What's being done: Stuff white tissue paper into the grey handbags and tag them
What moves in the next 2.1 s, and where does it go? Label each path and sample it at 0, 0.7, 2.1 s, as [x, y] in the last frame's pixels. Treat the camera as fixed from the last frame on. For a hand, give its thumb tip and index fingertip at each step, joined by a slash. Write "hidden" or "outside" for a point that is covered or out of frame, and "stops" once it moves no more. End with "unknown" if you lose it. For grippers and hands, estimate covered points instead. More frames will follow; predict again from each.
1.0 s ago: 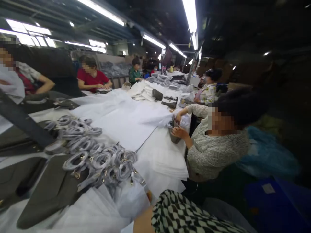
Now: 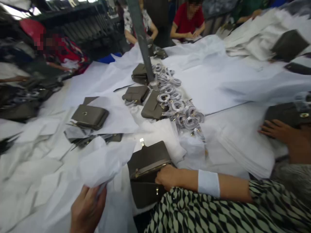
white tissue paper sheet: [100, 178] [104, 194] [120, 204]
grey handbag with gold clasp: [148, 173] [153, 180] [166, 178]
left hand: [104, 186]/[107, 182] [126, 182]/[131, 176] [148, 170]/[153, 164]
right hand: [154, 177]/[161, 173] [168, 177]/[168, 181] [174, 172]/[175, 174]

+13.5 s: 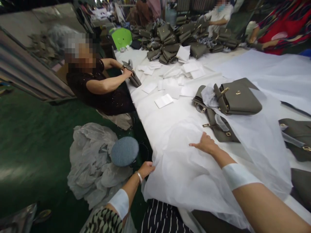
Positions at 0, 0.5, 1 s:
white tissue paper sheet: [187, 172] [175, 169] [189, 162]
left hand: [158, 166]/[155, 164] [155, 135]/[152, 136] [183, 125]/[178, 119]
right hand: [190, 143]/[204, 132] [189, 144]/[183, 139] [191, 153]/[186, 148]

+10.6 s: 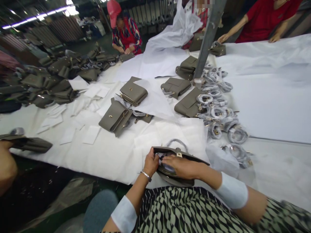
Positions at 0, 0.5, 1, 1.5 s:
white tissue paper sheet: [168, 163] [172, 162] [178, 163] [179, 166]
left hand: [157, 155]/[159, 149] [159, 153]/[159, 146] [171, 160]/[174, 158] [173, 161]/[176, 159]
right hand: [173, 168]/[163, 163] [188, 166]/[178, 160] [190, 168]/[178, 155] [189, 171]/[179, 163]

